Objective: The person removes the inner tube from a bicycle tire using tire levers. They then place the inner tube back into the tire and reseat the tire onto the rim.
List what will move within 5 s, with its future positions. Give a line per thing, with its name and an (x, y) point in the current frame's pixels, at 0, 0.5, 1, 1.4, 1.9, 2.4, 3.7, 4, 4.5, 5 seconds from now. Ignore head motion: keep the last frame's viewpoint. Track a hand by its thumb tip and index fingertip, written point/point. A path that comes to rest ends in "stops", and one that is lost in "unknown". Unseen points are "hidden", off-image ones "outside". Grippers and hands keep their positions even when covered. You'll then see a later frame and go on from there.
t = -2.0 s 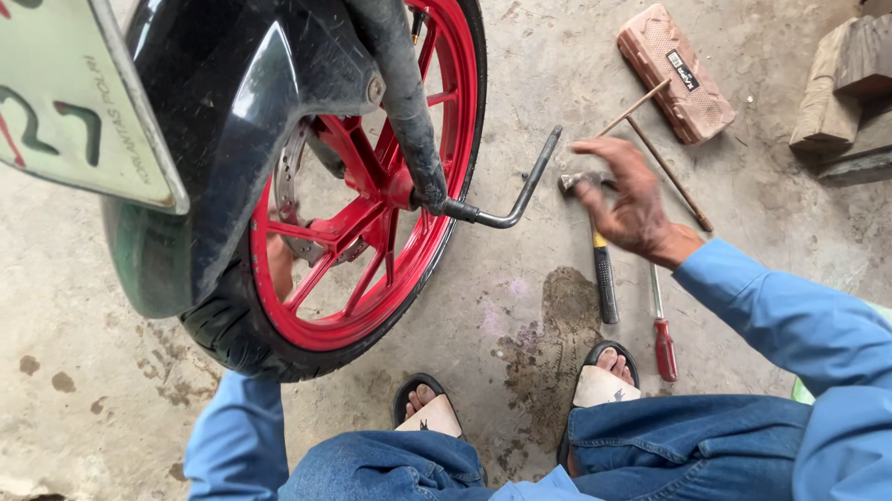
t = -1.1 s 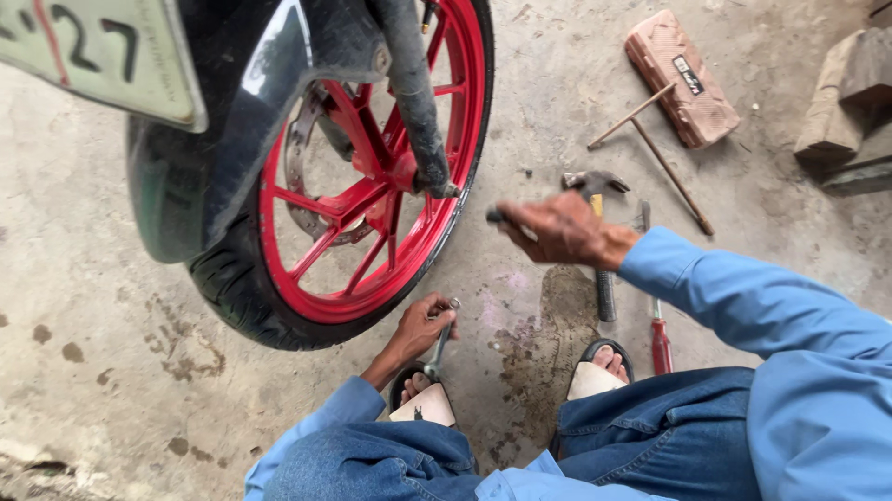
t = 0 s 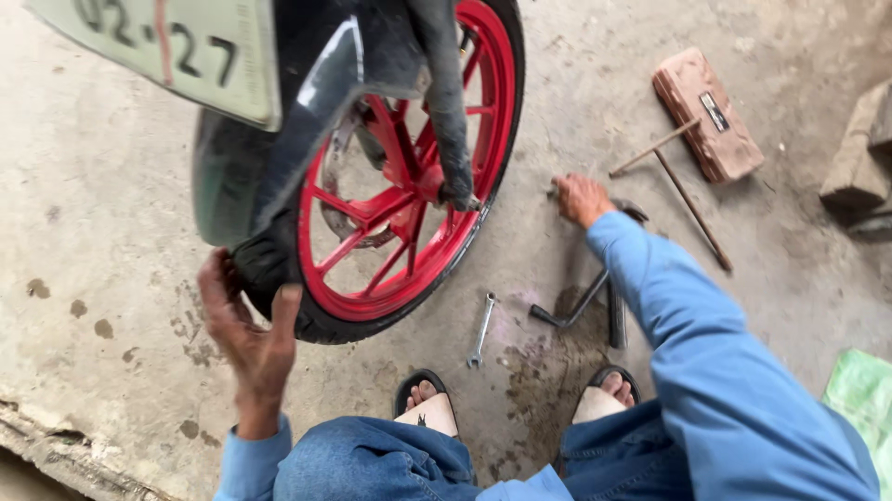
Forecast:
left hand: (286, 283)/(227, 247) (273, 274)/(244, 248) stops
right hand: (561, 193)/(557, 182) (516, 126)/(517, 125) (458, 65)/(448, 64) (458, 61)/(451, 60) (459, 59)/(453, 62) (463, 61)/(452, 58) (457, 61)/(452, 63) (459, 60)/(454, 64) (464, 52)/(466, 60) (471, 58)/(469, 62)

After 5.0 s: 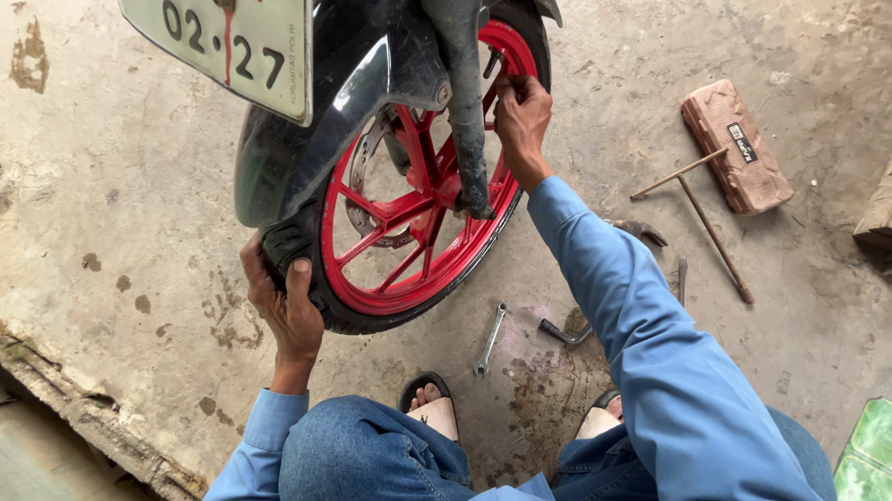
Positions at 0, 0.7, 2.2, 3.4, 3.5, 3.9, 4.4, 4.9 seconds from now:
silver combination wrench: (492, 338) (492, 338) (492, 338) (496, 349) (496, 348) (493, 344) (481, 336) outside
left hand: (298, 256)/(276, 229) (297, 257)/(275, 228) (304, 261)/(269, 229) (273, 269)/(279, 235) (273, 272)/(279, 235) (273, 272)/(279, 236) (272, 273)/(278, 238) (250, 268)/(282, 252)
right hand: (498, 77)/(496, 81) (487, 65)/(490, 80) (521, 136)/(529, 140) (520, 332)/(513, 319) (524, 333)/(520, 319) (522, 334)/(522, 318) (512, 325)/(519, 320) (362, 372)/(359, 358)

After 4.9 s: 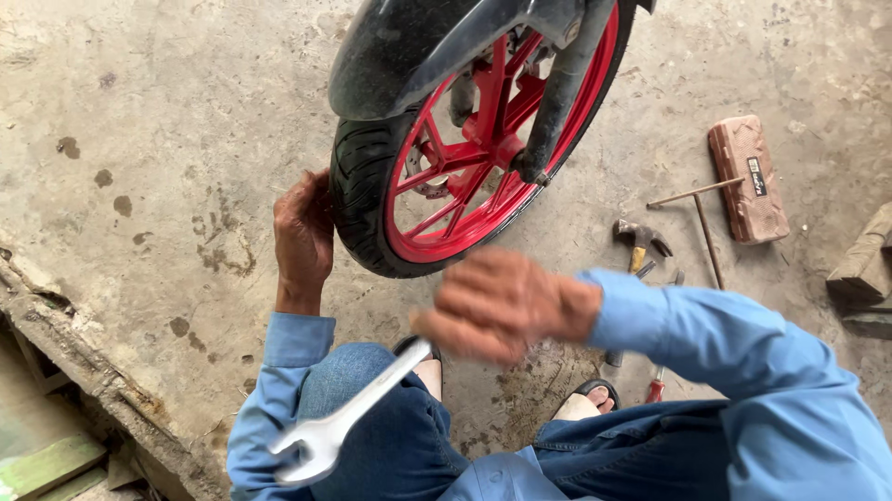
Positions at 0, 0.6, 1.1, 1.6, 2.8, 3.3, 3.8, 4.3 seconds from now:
L-shaped socket wrench handle: (644, 270) (644, 270) (644, 270) (644, 270) (623, 290) (602, 281) (612, 264) (612, 265)
silver combination wrench: (360, 404) (384, 264) (581, 269) (642, 277) (593, 301) (587, 293) hidden hidden
claw hammer with yellow and black handle: (637, 262) (637, 262) (637, 262) (637, 262) (637, 262) (637, 284) (614, 274) (615, 273)
motorcycle wheel with red rim: (485, 149) (481, 150) (461, 142) stops
left hand: (300, 175)/(334, 168) (325, 195)/(333, 180) (282, 200)/(292, 182) (533, 337)/(546, 280) (586, 320)/(571, 304) (585, 316)/(568, 309) (605, 307)/(589, 313) (602, 308)/(588, 310)
right hand: (425, 296)/(425, 282) (446, 219)/(438, 210) (602, 281)/(599, 287) (643, 297)/(634, 308) (632, 323)/(648, 324) (602, 322)/(621, 325) (659, 289)/(662, 277) (706, 288)/(714, 291)

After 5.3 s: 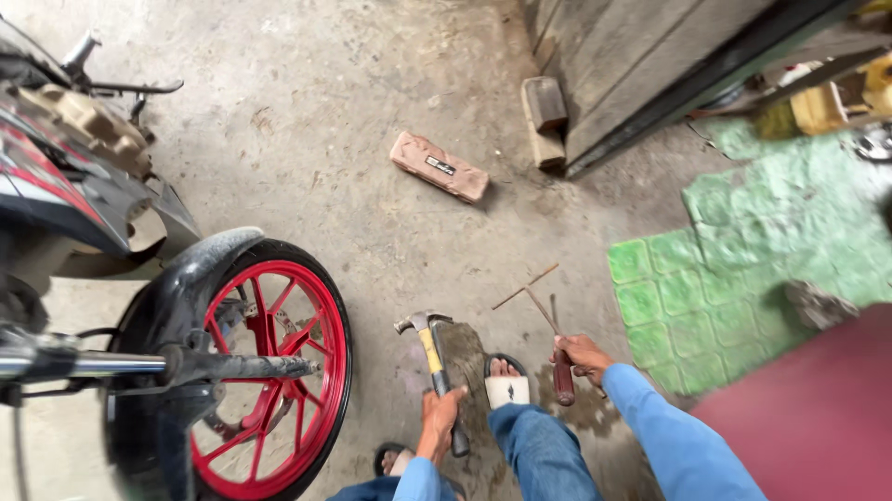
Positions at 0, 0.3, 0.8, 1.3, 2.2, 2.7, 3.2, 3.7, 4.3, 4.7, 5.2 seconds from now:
L-shaped socket wrench handle: (440, 359) (496, 329) (494, 267) (444, 230) (443, 227) (621, 206) outside outside hidden hidden hidden
silver combination wrench: hidden hidden (474, 258) (419, 264) hidden hidden hidden hidden hidden hidden hidden
claw hammer with yellow and black handle: (436, 370) (488, 344) (481, 282) (429, 242) (435, 238) (620, 231) outside outside outside outside outside
rusty T-handle wrench: (545, 315) (545, 288) (508, 305) (478, 299) (416, 226) (565, 184) (862, 103) outside outside outside outside
long screwdriver with red handle: (560, 355) (575, 378) (603, 424) (487, 336) hidden hidden outside outside outside outside outside
reddish-brown socket set case: (439, 167) (439, 167) (439, 167) (439, 167) (455, 190) (644, 235) (801, 308) outside outside outside outside
left hand: (465, 384)/(460, 395) (526, 353)/(520, 381) (533, 319)/(523, 337) (470, 282)/(467, 290) (479, 259)/(441, 253) (607, 289)/(591, 257) outside outside outside outside outside
right hand: (543, 328)/(545, 345) (563, 357)/(557, 363) (556, 358)/(562, 354) (513, 191)/(528, 166) (441, 185)/(468, 145) (685, 243)/(706, 244) outside outside outside outside outside

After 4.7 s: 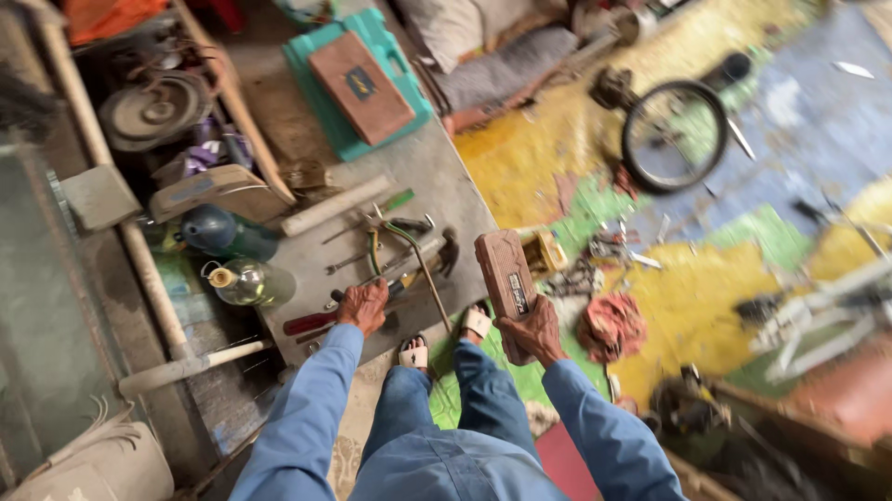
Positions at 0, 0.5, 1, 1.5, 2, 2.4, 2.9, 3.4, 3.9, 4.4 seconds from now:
L-shaped socket wrench handle: hidden hidden (407, 249) (369, 232) (398, 237) (417, 226) (429, 204) (448, 183) (474, 213) (457, 228)
silver combination wrench: hidden hidden hidden (345, 244) (373, 241) (394, 236) (409, 224) (422, 199) (457, 203) (368, 233)
claw hammer with yellow and black handle: (407, 278) (398, 272) (396, 274) (387, 272) stops
rusty T-handle wrench: (431, 284) (421, 261) (425, 252) stops
reddish-brown socket set case: (510, 294) (468, 214) (456, 210) (456, 211) (455, 210) (456, 210) (456, 210) stops
black socket: hidden hidden hidden hidden (407, 308) (427, 296) (442, 280) (455, 261) hidden hidden
left hand: (380, 303)/(380, 283) (374, 293)/(371, 268) (380, 267)/(365, 277) (346, 255)/(340, 268) (379, 259)/(391, 269) (401, 242)/(408, 257) (427, 226)/(430, 240) (441, 203)/(446, 220) (465, 207)/(461, 228) (380, 231)/(372, 243)
right hand: (497, 321)/(531, 307) (458, 238)/(487, 211) (453, 219)/(476, 207) (435, 169)/(454, 167) (452, 192)/(462, 196) (460, 206)/(478, 209) (462, 218)/(480, 214) (460, 228)/(460, 225) (468, 229)/(467, 204) (476, 222)/(475, 215)

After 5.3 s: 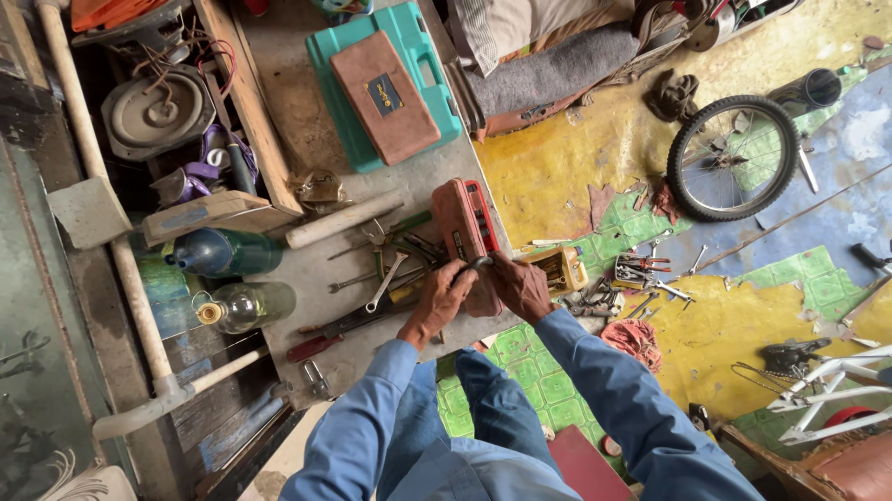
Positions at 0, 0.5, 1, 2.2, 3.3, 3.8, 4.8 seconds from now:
L-shaped socket wrench handle: (474, 264) (491, 270) (520, 341) (583, 255) (470, 247) stops
left hand: (473, 272)/(474, 281) (490, 282)/(491, 286) (535, 343)/(526, 348) (506, 267)/(491, 262) (473, 274)/(466, 275) stops
right hand: (487, 270)/(490, 260) (497, 270)/(495, 258) (529, 357)/(528, 356) (634, 268)/(615, 274) (491, 286)/(476, 295) (508, 291)/(511, 287) (487, 317)/(482, 296)

